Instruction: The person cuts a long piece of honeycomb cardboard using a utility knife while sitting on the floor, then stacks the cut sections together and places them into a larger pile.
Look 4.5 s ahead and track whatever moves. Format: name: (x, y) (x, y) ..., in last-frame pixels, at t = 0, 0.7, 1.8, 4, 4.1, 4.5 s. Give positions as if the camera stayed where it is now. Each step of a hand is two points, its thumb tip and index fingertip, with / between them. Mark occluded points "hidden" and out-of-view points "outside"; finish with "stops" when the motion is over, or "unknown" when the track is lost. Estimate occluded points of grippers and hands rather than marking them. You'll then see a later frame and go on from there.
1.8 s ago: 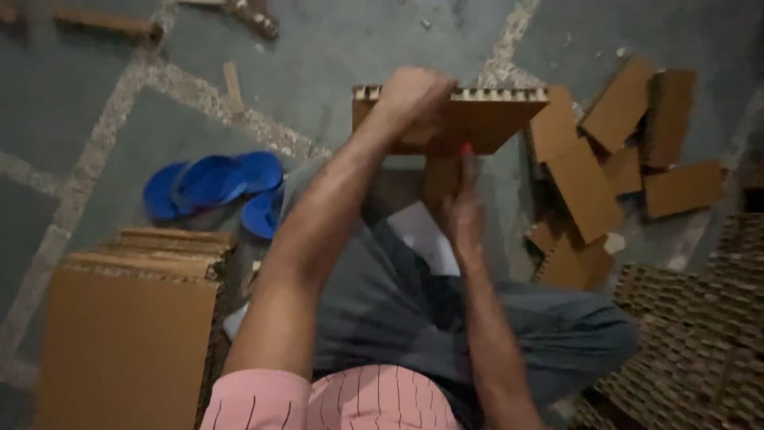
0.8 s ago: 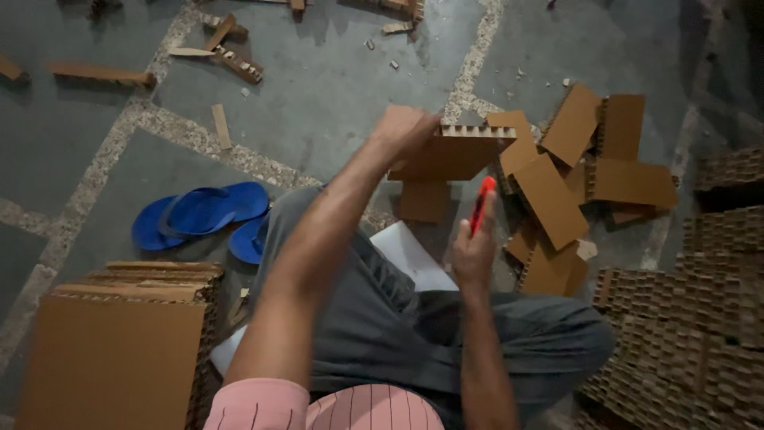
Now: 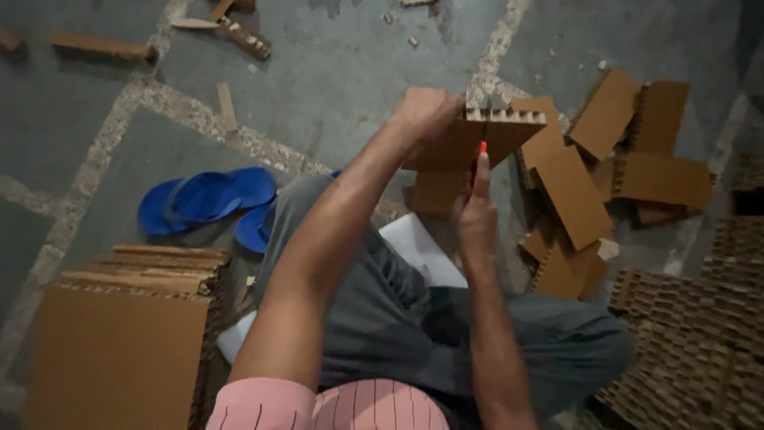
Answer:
orange utility knife: (480, 161) (452, 221) (419, 249) hidden (432, 252) (432, 252)
short honeycomb cardboard panel: (466, 139) (421, 151) (383, 141) hidden hidden hidden
stack of cut cardboard sections: hidden hidden hidden (443, 107) (441, 116) (454, 140)
cut cardboard section: (566, 270) (566, 270) (566, 270) hidden hidden (548, 287)
left hand: (449, 118)/(454, 108) (408, 145)/(406, 120) (352, 96)/(355, 87) (448, 159)/(440, 102) (450, 157)/(448, 98) (459, 178)/(463, 126)
right hand: (463, 187)/(486, 154) (439, 229)/(458, 203) (409, 198)/(425, 191) unknown

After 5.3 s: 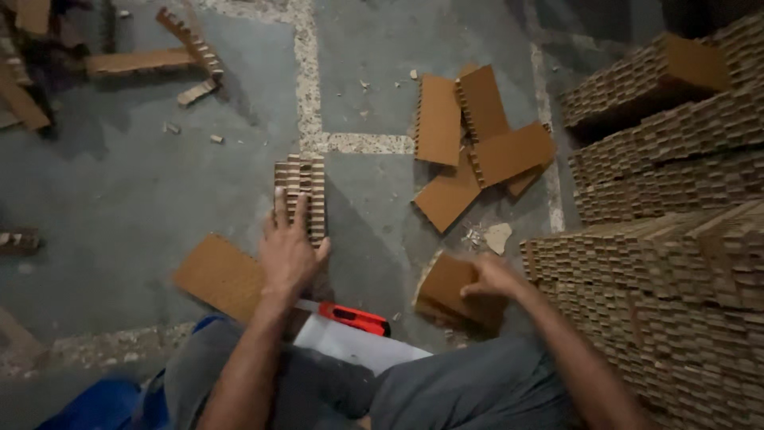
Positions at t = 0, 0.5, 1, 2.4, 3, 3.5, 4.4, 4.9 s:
stack of cut cardboard sections: (301, 209) (305, 203) (308, 200) (330, 207) (325, 206) (323, 206) (325, 203) (331, 209)
cut cardboard section: (460, 293) (495, 203) (497, 138) hidden hidden hidden hidden hidden
cut cardboard section: (513, 153) (513, 153) (465, 140) hidden hidden hidden hidden hidden
cut cardboard section: (448, 196) (448, 196) (448, 196) (448, 196) (435, 210) (466, 123) (478, 79) (457, 120)
left hand: (327, 240)/(303, 192) (329, 238)/(305, 191) (332, 241)/(308, 192) (350, 234)/(310, 188) (353, 238)/(311, 191) (352, 240)/(308, 194) (353, 238)/(309, 193) (359, 238)/(314, 191)
right hand: (463, 296)/(457, 254) (502, 212)/(501, 208) (497, 147)/(501, 137) (379, 222)/(379, 209) (420, 224)/(466, 189) (456, 141)/(479, 115) (483, 92)/(480, 99) (451, 142)/(490, 104)

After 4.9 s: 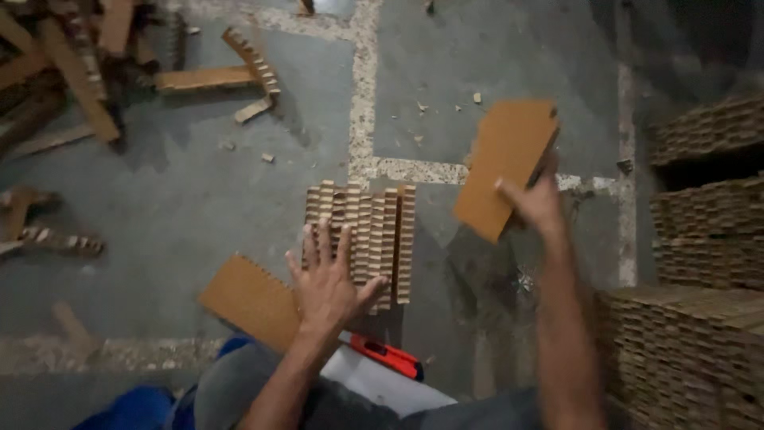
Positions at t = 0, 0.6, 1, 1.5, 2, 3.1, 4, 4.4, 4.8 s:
orange utility knife: (384, 355) (384, 355) (384, 355) (384, 355) (384, 355) (384, 355) (384, 355) (384, 355) (318, 318)
stack of cut cardboard sections: (358, 245) (388, 275) (423, 278) (425, 268) (408, 274) (729, 238) (739, 240) hidden hidden
left hand: (384, 280)/(343, 224) (338, 255)/(316, 233) (352, 278)/(325, 230) (356, 275)/(338, 225) (351, 260)/(336, 246) (537, 224)/(539, 230) (586, 247)/(573, 224) (520, 302)/(500, 254) outside
right hand: (498, 179)/(548, 141) (421, 259)/(437, 235) (436, 285)/(464, 254) (441, 275)/(451, 261) (454, 265)/(455, 276) (646, 262)/(722, 229) (678, 250)/(711, 227) (565, 288)/(579, 275) (318, 333)/(326, 312)

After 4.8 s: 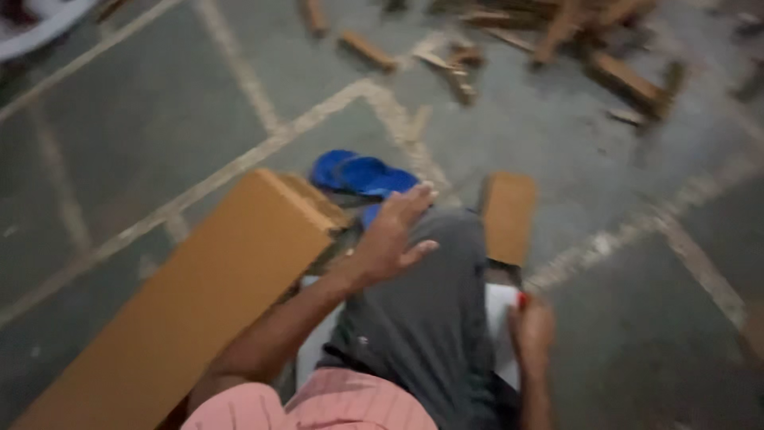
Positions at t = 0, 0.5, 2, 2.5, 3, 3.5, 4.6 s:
orange utility knife: (522, 301) (530, 259) (594, 341) (628, 379) (657, 324) (663, 292) (676, 358)
long honeycomb cardboard panel: (179, 305) (136, 303) (458, 186) (488, 170) (477, 164) (474, 157) (461, 151)
left hand: (432, 248)/(429, 196) (284, 273)/(273, 222) (623, 249)/(626, 229) (626, 236)/(641, 230) (619, 237)/(627, 220) (618, 240)/(630, 218) (620, 233)/(628, 217)
right hand: (510, 308)/(527, 305) (518, 254)/(532, 259) (592, 326)/(601, 331) (626, 368)/(631, 367) (629, 336)/(684, 324) (633, 316)/(679, 289) (653, 348)/(695, 343)

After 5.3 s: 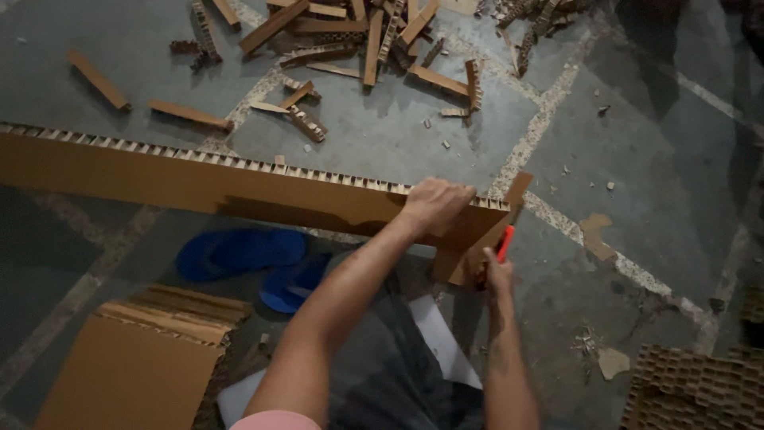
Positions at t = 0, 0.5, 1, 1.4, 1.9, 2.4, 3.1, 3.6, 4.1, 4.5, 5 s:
orange utility knife: (503, 247) (592, 101) (533, 291) (513, 256) (504, 245) (468, 287) (525, 274) (507, 246) (470, 291) (548, 304) (502, 251)
long honeycomb cardboard panel: (245, 189) (239, 198) (310, 212) (315, 209) (318, 207) (291, 204) (318, 202) (317, 202) (312, 205) (294, 191) (315, 200)
cut cardboard section: hidden hidden hidden hidden hidden (524, 232) (578, 211) stops
cut cardboard section: hidden hidden hidden hidden hidden hidden hidden hidden hidden (635, 244) (692, 262)
left hand: (453, 204)/(460, 195) (452, 209)/(459, 197) (468, 224)/(470, 209) (464, 221)/(469, 202) (463, 217)/(472, 201) (463, 215)/(472, 198) (468, 221)/(472, 203) (467, 214)/(469, 195) (461, 206)/(470, 192) (441, 194)/(439, 188) (474, 212)/(475, 195)
right hand: (490, 247)/(489, 254) (550, 135)/(571, 114) (516, 308)/(538, 287) (500, 284)/(522, 254) (492, 271)/(513, 240) (463, 300)/(479, 268) (511, 289)/(545, 264) (495, 269)/(517, 237) (474, 285)/(475, 264) (526, 311)/(549, 285) (489, 272)/(514, 240)

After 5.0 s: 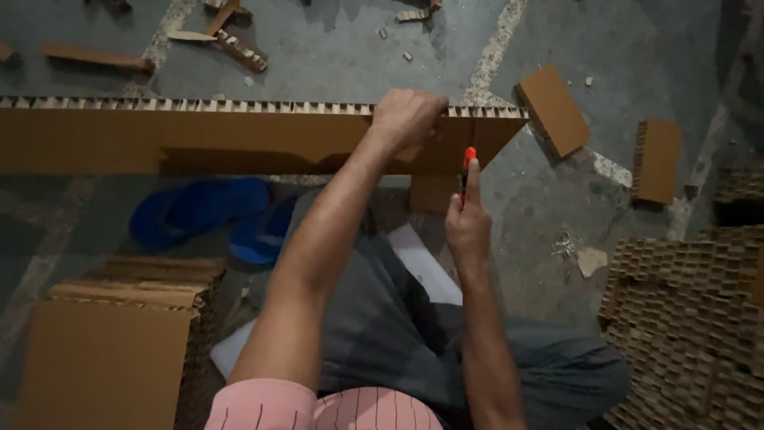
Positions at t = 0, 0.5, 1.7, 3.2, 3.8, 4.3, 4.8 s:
orange utility knife: (468, 170) (464, 144) (470, 172) (472, 171) (466, 157) (485, 218) (481, 178)
long honeycomb cardboard panel: (257, 139) (258, 129) (263, 148) (274, 150) (275, 134) (244, 144) (307, 146)
cut cardboard section: hidden hidden hidden hidden hidden (537, 134) (589, 119)
left hand: (436, 132)/(435, 112) (429, 123)/(436, 101) (431, 141)/(429, 117) (432, 142)/(437, 120) (429, 131)/(439, 110) (394, 126)/(392, 115) (440, 143)/(441, 126)
right hand: (456, 194)/(479, 156) (452, 174)/(470, 135) (461, 199)/(483, 161) (462, 200)/(484, 162) (459, 191)/(473, 156) (473, 229)/(491, 204) (467, 204)/(494, 170)

